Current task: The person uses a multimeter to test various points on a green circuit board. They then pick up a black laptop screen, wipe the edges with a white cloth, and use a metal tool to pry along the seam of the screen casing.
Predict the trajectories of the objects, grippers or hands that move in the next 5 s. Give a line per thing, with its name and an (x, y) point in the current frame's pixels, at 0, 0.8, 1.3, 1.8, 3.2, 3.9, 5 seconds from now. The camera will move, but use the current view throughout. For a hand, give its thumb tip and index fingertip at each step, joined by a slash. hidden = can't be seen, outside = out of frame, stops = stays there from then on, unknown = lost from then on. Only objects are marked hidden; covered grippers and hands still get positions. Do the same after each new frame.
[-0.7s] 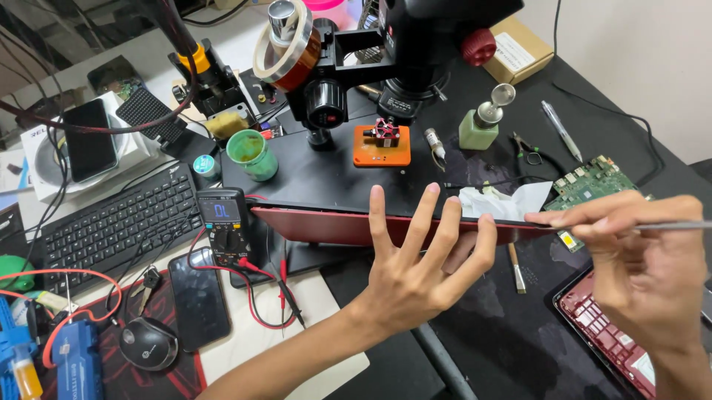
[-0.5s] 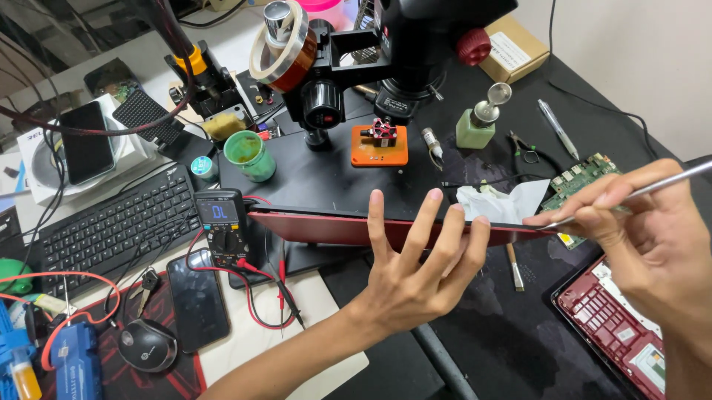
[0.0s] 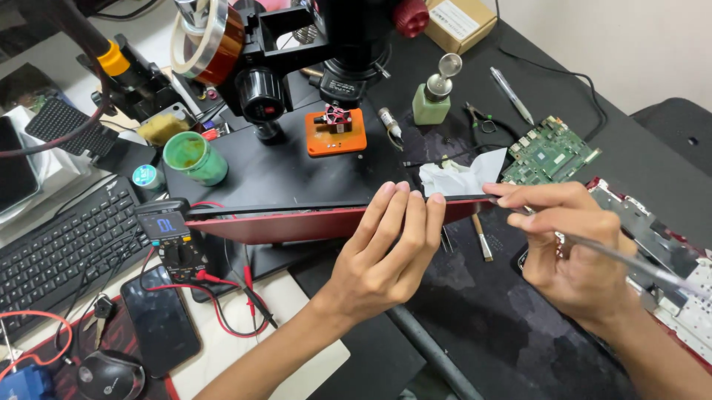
black laptop screen with red lid: (339, 221) (343, 219) (346, 219) (361, 225) (415, 289) (410, 246) (373, 220)
metal pry tool: (617, 256) (630, 227) (639, 156) (614, 226) (614, 226) (614, 226) hidden
left hand: (417, 221)/(435, 194) (418, 224)/(432, 197) (420, 222)/(433, 197) (418, 242)/(433, 232) (408, 394)/(414, 389) (299, 226)/(322, 220) (319, 179)/(307, 172)
right hand: (522, 218)/(534, 215) (520, 208)/(529, 204) (580, 171)/(600, 162) (496, 223)/(501, 205) (455, 258)/(443, 239) (453, 291)/(445, 270) (408, 288)/(391, 289)

